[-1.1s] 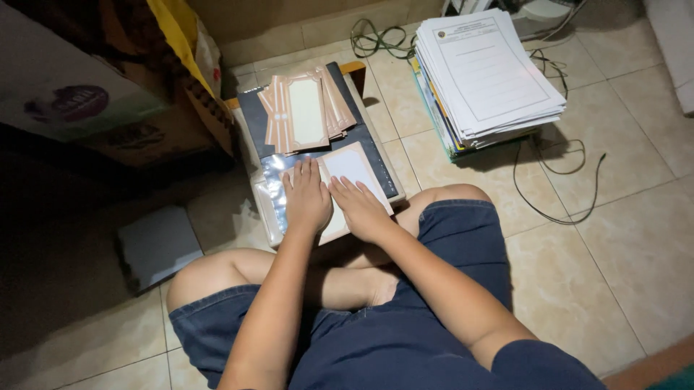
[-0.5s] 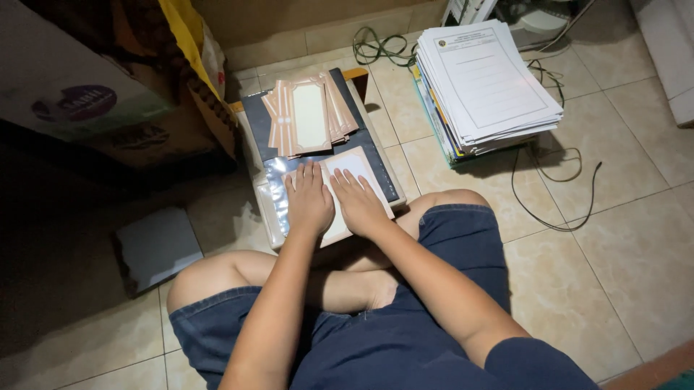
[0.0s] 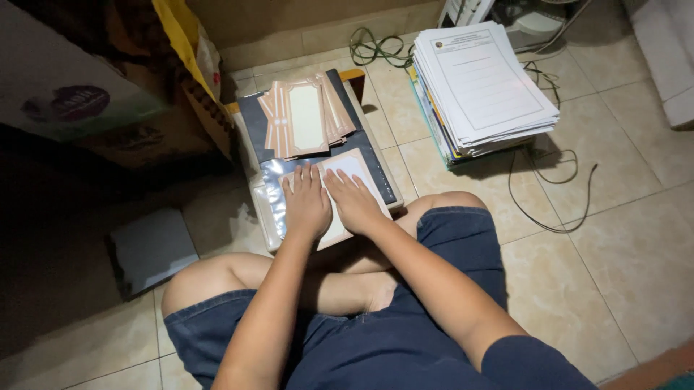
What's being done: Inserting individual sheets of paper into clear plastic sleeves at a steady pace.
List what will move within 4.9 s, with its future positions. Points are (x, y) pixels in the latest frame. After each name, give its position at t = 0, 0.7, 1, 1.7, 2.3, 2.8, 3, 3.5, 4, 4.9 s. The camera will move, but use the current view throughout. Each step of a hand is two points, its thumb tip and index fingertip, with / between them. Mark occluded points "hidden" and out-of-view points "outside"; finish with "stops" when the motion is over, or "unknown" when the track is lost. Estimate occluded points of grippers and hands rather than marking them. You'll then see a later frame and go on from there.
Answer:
left hand: (323, 191)/(315, 169) (323, 191)/(314, 170) (322, 192)/(314, 170) (323, 191)/(314, 170) (321, 193)/(314, 171) (326, 187)/(321, 167) (333, 208)/(329, 186) (328, 185)/(319, 165) (324, 193)/(315, 171) (324, 196)/(313, 172)
right hand: (340, 198)/(325, 177) (343, 204)/(326, 184) (339, 196)/(324, 174) (334, 188)/(320, 168) (339, 197)/(323, 176) (351, 221)/(337, 200) (339, 210)/(332, 187) (346, 225)/(337, 201) (349, 225)/(333, 205) (353, 228)/(334, 206)

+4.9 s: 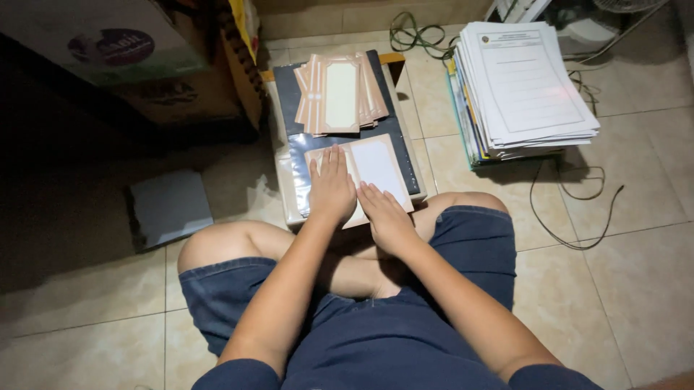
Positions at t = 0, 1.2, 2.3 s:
right hand: (374, 214)/(358, 189) (366, 190)/(348, 166) (364, 199)/(361, 174)

